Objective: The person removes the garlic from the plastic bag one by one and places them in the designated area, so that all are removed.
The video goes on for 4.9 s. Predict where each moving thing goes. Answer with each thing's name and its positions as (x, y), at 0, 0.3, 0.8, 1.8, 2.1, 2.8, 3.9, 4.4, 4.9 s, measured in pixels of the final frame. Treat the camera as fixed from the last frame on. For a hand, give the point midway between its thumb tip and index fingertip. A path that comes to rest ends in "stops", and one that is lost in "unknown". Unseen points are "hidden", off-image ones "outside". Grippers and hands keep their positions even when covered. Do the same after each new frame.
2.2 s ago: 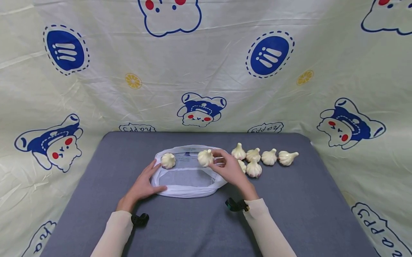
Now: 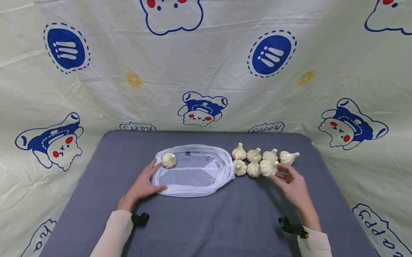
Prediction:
right hand: (279, 169) (282, 170) (283, 171) (280, 170) (280, 170) (280, 170) (259, 167) (234, 165) (217, 163)

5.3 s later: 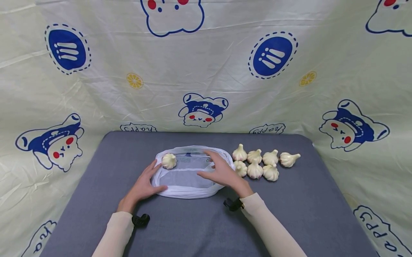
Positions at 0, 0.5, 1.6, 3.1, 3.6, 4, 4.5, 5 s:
white garlic bulb: (169, 161) (169, 161) (169, 161) (168, 165) (168, 167) (170, 166) (177, 163) (188, 160)
right hand: (207, 160) (196, 160) (183, 157) (178, 163) (178, 164) (180, 164) (187, 161) (199, 158)

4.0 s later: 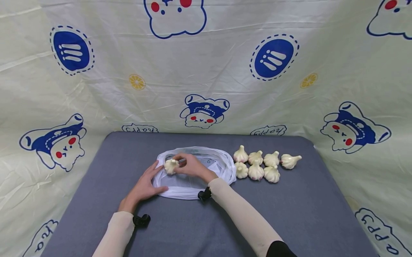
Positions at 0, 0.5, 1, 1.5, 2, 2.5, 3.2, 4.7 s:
white garlic bulb: (171, 166) (179, 164) (189, 161) (195, 163) (217, 162) (248, 158) (276, 160) (294, 172)
right hand: (181, 164) (188, 162) (200, 159) (207, 162) (229, 162) (260, 160) (288, 162) (304, 173)

